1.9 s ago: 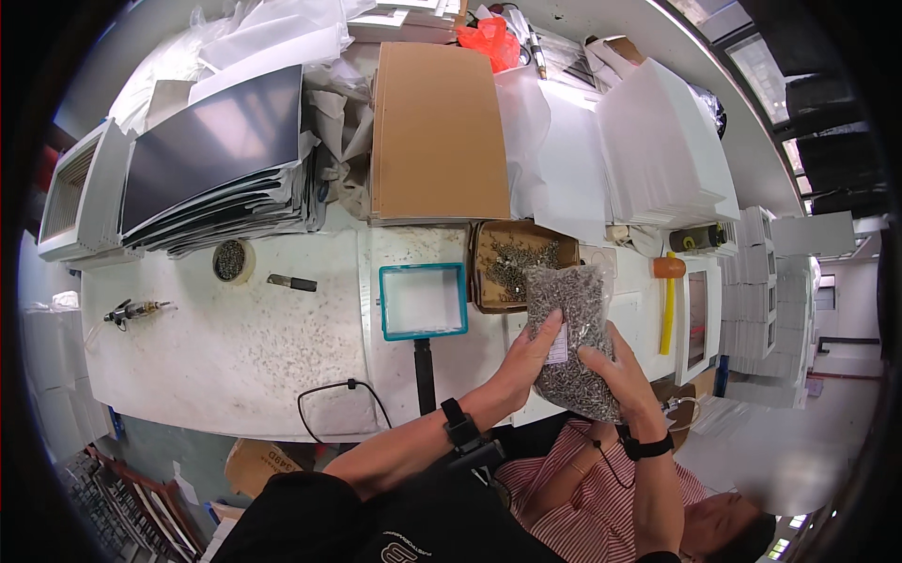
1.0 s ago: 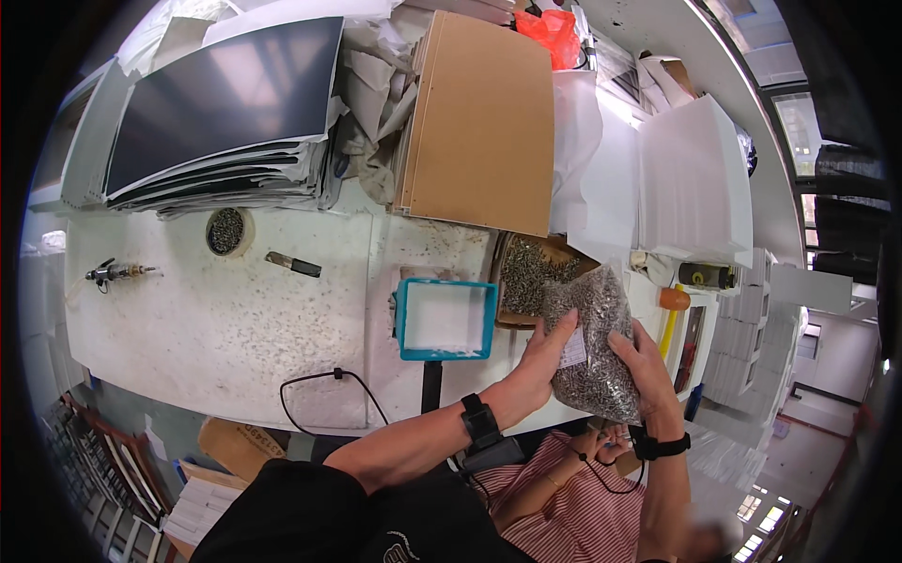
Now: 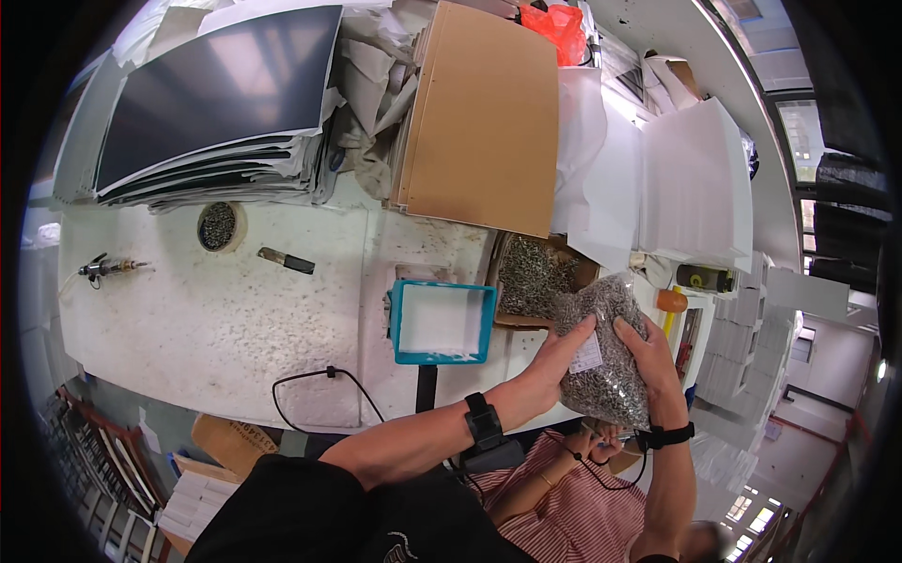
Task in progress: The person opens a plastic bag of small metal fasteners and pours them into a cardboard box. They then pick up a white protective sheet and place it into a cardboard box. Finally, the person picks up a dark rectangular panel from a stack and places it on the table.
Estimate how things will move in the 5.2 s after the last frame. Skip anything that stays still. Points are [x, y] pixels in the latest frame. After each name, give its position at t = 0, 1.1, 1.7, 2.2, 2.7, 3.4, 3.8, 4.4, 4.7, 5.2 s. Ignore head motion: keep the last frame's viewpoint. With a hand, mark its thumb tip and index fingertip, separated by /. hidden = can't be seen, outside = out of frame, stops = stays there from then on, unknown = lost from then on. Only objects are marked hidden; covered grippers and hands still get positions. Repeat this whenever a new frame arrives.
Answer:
clear plastic bag of screws: [603, 352] [611, 351] [599, 341] [601, 338] [595, 340] [591, 351] [585, 352] [568, 354] [559, 354] [553, 348]
left hand: [588, 317]/[596, 319] [618, 335]/[609, 319] [597, 336]/[586, 315] [596, 350]/[584, 317] [582, 331]/[577, 320] [577, 327]/[571, 335] [572, 333]/[563, 330] [560, 348]/[558, 337] [558, 335]/[552, 319] [550, 314]/[545, 308]
right hand: [618, 321]/[613, 313] [634, 313]/[629, 304] [618, 302]/[611, 297] [617, 296]/[610, 290] [615, 298]/[609, 290] [615, 321]/[611, 315] [610, 328]/[607, 321] [591, 343]/[589, 336] [581, 341]/[580, 334] [576, 339]/[577, 332]

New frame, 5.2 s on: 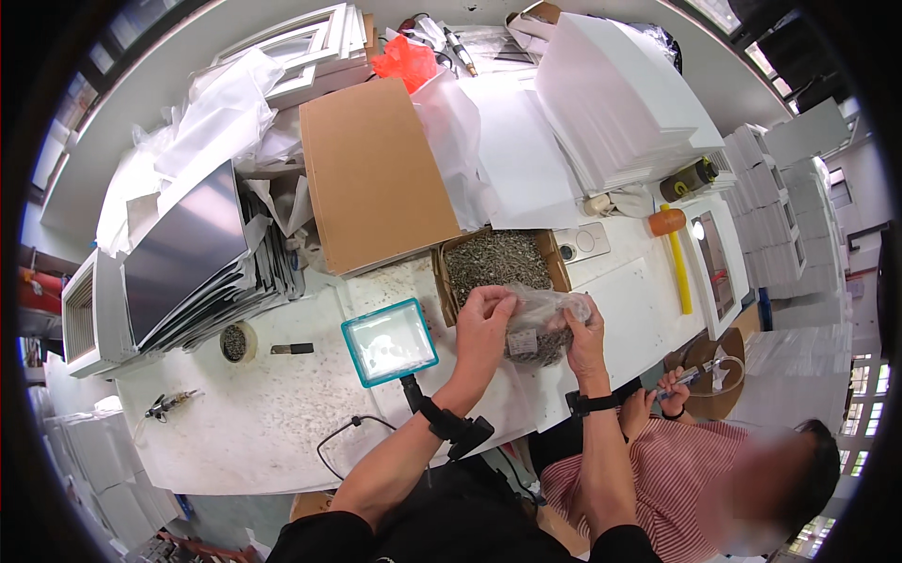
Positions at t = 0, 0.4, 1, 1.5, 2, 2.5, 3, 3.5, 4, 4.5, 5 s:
clear plastic bag of screws: [538, 327] [545, 331] [545, 339] [526, 341] [526, 350] [556, 392] [473, 414] [159, 119] [240, 77] [253, 109] [279, 120]
left hand: [511, 298]/[508, 295] [520, 316]/[516, 312] [518, 328]/[513, 323] [550, 371]/[550, 365] [447, 463]/[454, 451] [369, 500]/[371, 488] [282, 459]/[286, 450] [253, 415]/[252, 411] [255, 419]/[252, 417] [241, 418]/[240, 417] [238, 423]/[239, 423]
right hand: [563, 308]/[562, 302] [572, 320]/[569, 308] [579, 332]/[575, 310] [537, 362]/[543, 332] [557, 345]/[555, 341] [613, 358]/[602, 364] [701, 335]/[660, 356] unknown

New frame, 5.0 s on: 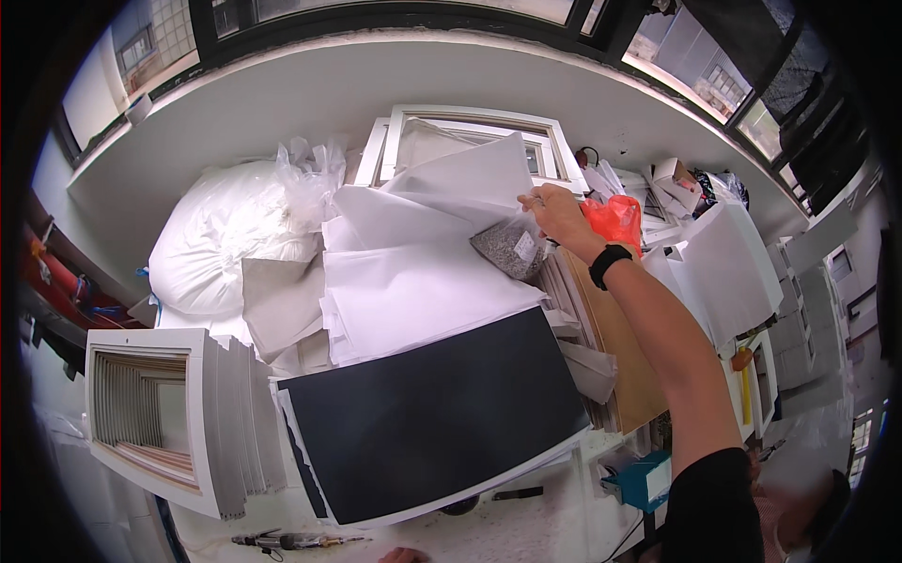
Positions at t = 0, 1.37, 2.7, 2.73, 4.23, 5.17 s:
clear plastic bag of screws: [513, 245] [561, 250] [489, 249] [505, 247] stops
bunch of white protective sheets: [430, 256] [432, 257] [363, 277] [360, 280] [413, 252] [402, 109]
left hand: outside [454, 277]/[466, 270] [299, 268]/[266, 243] [291, 277]/[253, 249] [381, 328]/[378, 307] [431, 201]/[442, 157]
right hand: [519, 198]/[526, 211] [595, 180]/[588, 202] [503, 237]/[507, 233] [498, 255]/[499, 255] [461, 321]/[469, 327] [437, 154]/[432, 107]

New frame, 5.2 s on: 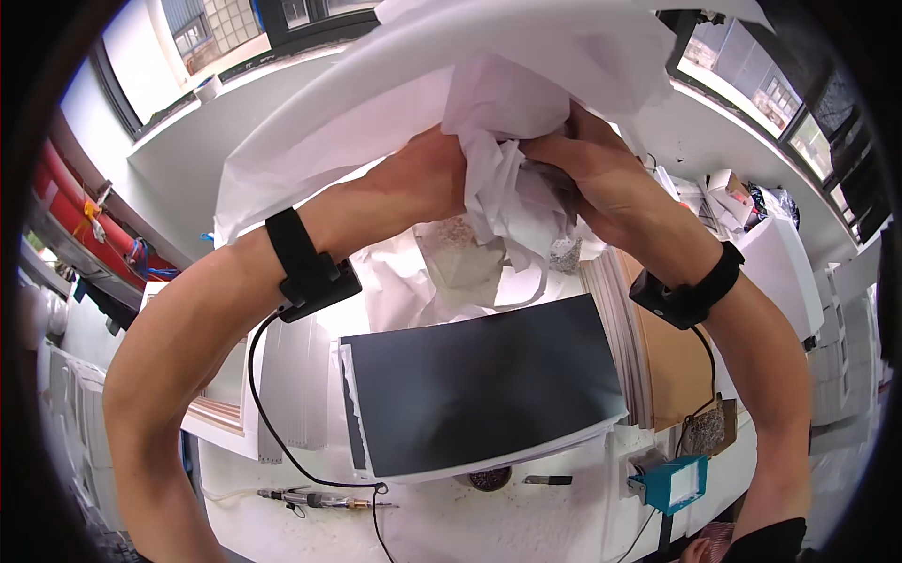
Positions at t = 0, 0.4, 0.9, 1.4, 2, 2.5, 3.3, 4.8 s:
bunch of white protective sheets: [479, 106] [732, 131] [809, 363] [864, 374] outside outside outside hidden
left hand: [502, 186]/[512, 150] [511, 340]/[513, 329] outside/[534, 539] outside unknown
right hand: [510, 145]/[504, 106] [762, 131]/[727, 100] unknown

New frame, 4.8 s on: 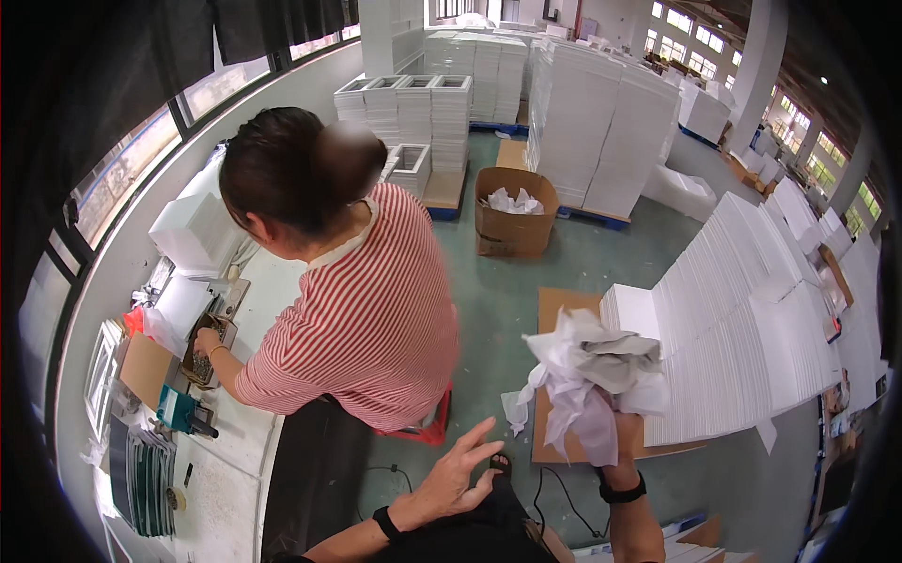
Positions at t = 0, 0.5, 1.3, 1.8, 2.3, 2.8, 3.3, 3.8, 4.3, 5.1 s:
bunch of white protective sheets: [592, 377] [585, 131] hidden hidden hidden hidden hidden hidden hidden hidden
left hand: [492, 476]/[499, 442] [461, 440]/[451, 418] [417, 552]/[415, 551] outside [198, 533]/[199, 534] [179, 506]/[174, 502] [181, 502]/[179, 501] [174, 505]/[175, 504] [175, 509]/[173, 508] [181, 505]/[179, 502]
right hand: [580, 396]/[599, 359] [590, 153]/[626, 129] [450, 443]/[444, 443] [335, 482]/[330, 481] [260, 478]/[259, 479] [254, 467]/[258, 469] [259, 461]/[260, 463] [265, 460]/[264, 461] [267, 460]/[266, 461] [255, 473]/[249, 468]

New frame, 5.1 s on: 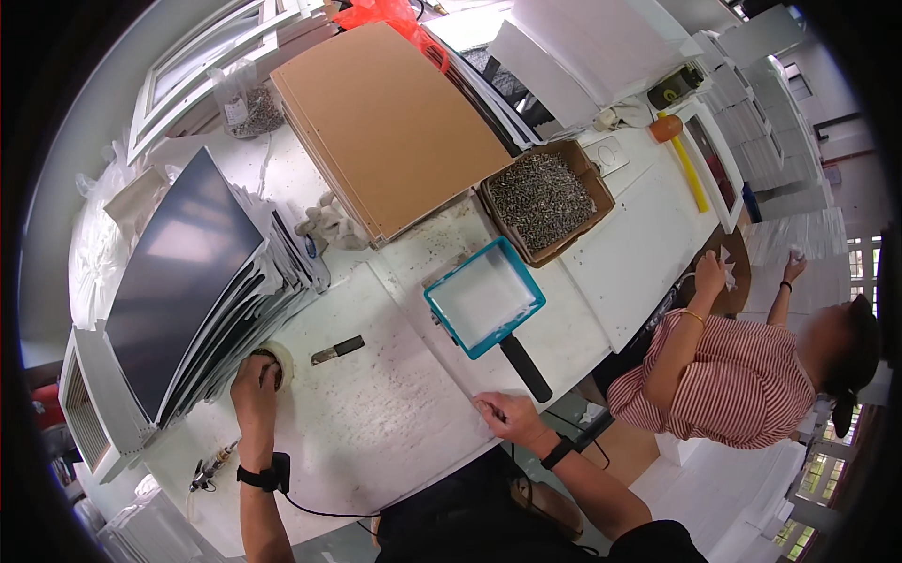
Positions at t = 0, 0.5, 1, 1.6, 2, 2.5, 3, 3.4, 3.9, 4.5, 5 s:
small round cup of screws: [272, 367] [272, 367] [272, 367] [272, 367] [272, 367] [269, 363] [312, 396] [506, 197] [544, 181] [556, 184] [544, 185]
left hand: [272, 369]/[268, 361] [263, 367]/[262, 359] [231, 425]/[224, 418] [317, 468]/[282, 452] [401, 496]/[397, 484] [299, 365]/[248, 361] [345, 406]/[277, 365] [510, 249]/[483, 147] [545, 214]/[538, 150] [554, 218]/[546, 160] [546, 217]/[539, 161]
right hand: [483, 406]/[480, 397] [484, 408]/[479, 398] [491, 393]/[489, 388] [499, 379]/[498, 378] [491, 381]/[490, 379] [567, 402]/[563, 402] [559, 231]/[573, 202] [530, 219]/[534, 175] [538, 194]/[537, 183] [558, 173]/[552, 166] [569, 177]/[566, 160]

